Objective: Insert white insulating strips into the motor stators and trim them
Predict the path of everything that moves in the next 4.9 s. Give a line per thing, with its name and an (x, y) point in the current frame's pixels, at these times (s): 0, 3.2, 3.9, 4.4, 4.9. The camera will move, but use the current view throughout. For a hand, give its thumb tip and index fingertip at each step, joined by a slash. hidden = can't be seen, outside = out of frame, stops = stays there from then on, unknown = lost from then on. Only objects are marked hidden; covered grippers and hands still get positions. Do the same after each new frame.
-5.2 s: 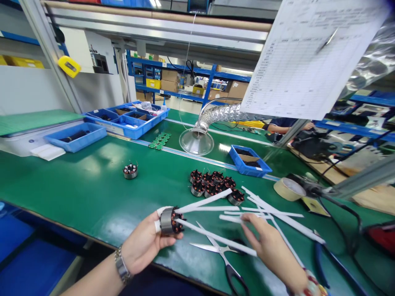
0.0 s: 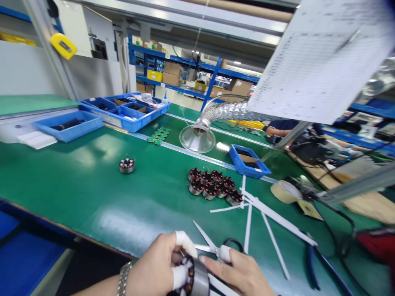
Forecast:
motor stator with copper windings: (193, 278) hidden hidden (160, 216) (163, 220)
bundle of long white strips: (278, 219) (293, 235) (320, 246) (303, 229) (315, 231)
white insulating strip: (248, 229) (248, 229) (248, 229) (248, 229) (252, 248)
right hand: (214, 287)/(198, 264) (284, 235)/(275, 207) (304, 256)/(303, 252) (289, 230)/(294, 234) (256, 231)/(253, 215)

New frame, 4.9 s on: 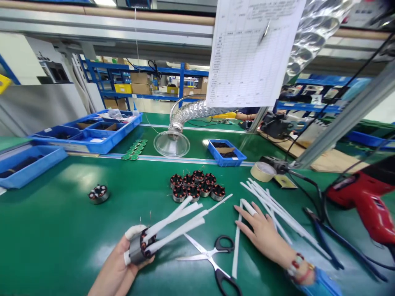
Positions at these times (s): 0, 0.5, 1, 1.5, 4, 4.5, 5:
motor stator with copper windings: (141, 245) (138, 241) (138, 243) (143, 246) outside (162, 240) (164, 232)
black-handled scissors: (208, 255) (208, 255) (208, 255) (208, 255) (208, 255) (208, 255) (224, 253)
white insulating strip: (237, 240) (249, 220) hidden hidden hidden hidden hidden
thin white insulating strip: (219, 203) (219, 203) (219, 203) (205, 216) hidden (181, 201) (176, 198)
left hand: (149, 239)/(146, 226) (144, 236)/(142, 224) (143, 235)/(142, 221) (149, 240)/(149, 228) outside/(180, 281) (153, 230)/(158, 222) (165, 244)/(164, 214)
right hand: (242, 219)/(237, 205) (258, 213)/(249, 202) (253, 197)/(254, 194) (215, 215)/(211, 219) unknown

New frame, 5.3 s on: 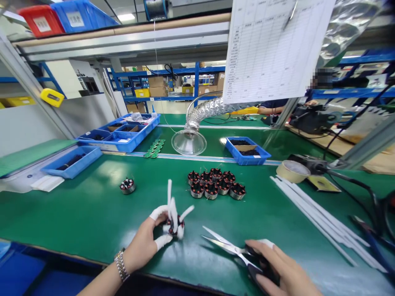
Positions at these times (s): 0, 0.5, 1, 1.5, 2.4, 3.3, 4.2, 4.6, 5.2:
motor stator with copper windings: (175, 227) (176, 227) (178, 228) (176, 229) hidden (187, 232) (147, 201) (134, 192) (134, 192)
black-handled scissors: (239, 251) (208, 239) (201, 233) (214, 244) (236, 253) (218, 241) (221, 229) (210, 223) (215, 226)
bunch of short white strips: hidden hidden (174, 211) (139, 185) hidden (185, 196) (210, 216) (225, 227) (276, 202)
right hand: (258, 269)/(244, 246) (228, 256)/(214, 235) (218, 245)/(205, 232) (228, 258)/(213, 244) (261, 271)/(241, 248) (240, 252)/(223, 241) (243, 240)/(227, 229) (222, 249)/(213, 220) (295, 217)/(289, 211)

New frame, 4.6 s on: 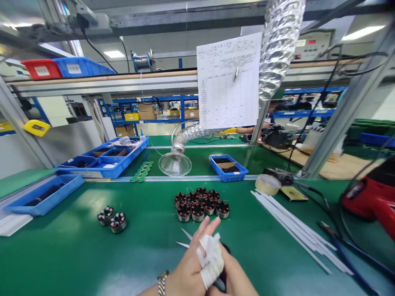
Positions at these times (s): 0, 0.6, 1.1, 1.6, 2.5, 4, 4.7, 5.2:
motor stator with copper windings: (184, 214) (180, 219) (163, 230) (153, 243) outside outside (188, 259) (173, 224)
bunch of short white strips: (210, 251) (259, 218) (251, 214) stops
short white insulating strip: hidden hidden hidden (247, 222) (215, 289) hidden (214, 252) (196, 215)
left hand: (220, 256)/(218, 223) (179, 226)/(179, 217) (162, 245)/(160, 222) (152, 249)/(155, 229) outside/(191, 280) outside/(189, 287) (194, 263)/(192, 248) (180, 228)/(178, 223)
right hand: (207, 277)/(198, 244) (275, 231)/(270, 225) (255, 224)/(253, 228) (256, 232)/(249, 228) (212, 293)/outside unknown

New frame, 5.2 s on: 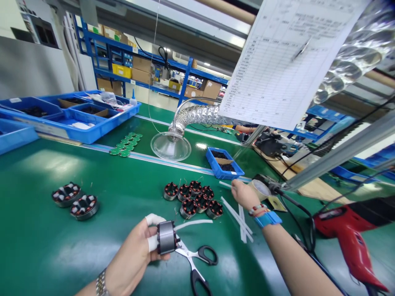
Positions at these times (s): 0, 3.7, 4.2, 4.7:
motor stator with copper windings: (167, 238) outside (164, 228) (158, 226)
short white insulating strip: (194, 223) hidden (192, 207) (186, 206)
short white insulating strip: (227, 185) outside (184, 199) (179, 197)
short white insulating strip: hidden (229, 197) (229, 197) (244, 202)
left hand: (171, 236)/(169, 228) outside (170, 225)/(169, 215) (164, 227)/(164, 211)
right hand: (229, 187)/(228, 183) outside (236, 204)/(233, 198) (240, 214)/(235, 207)

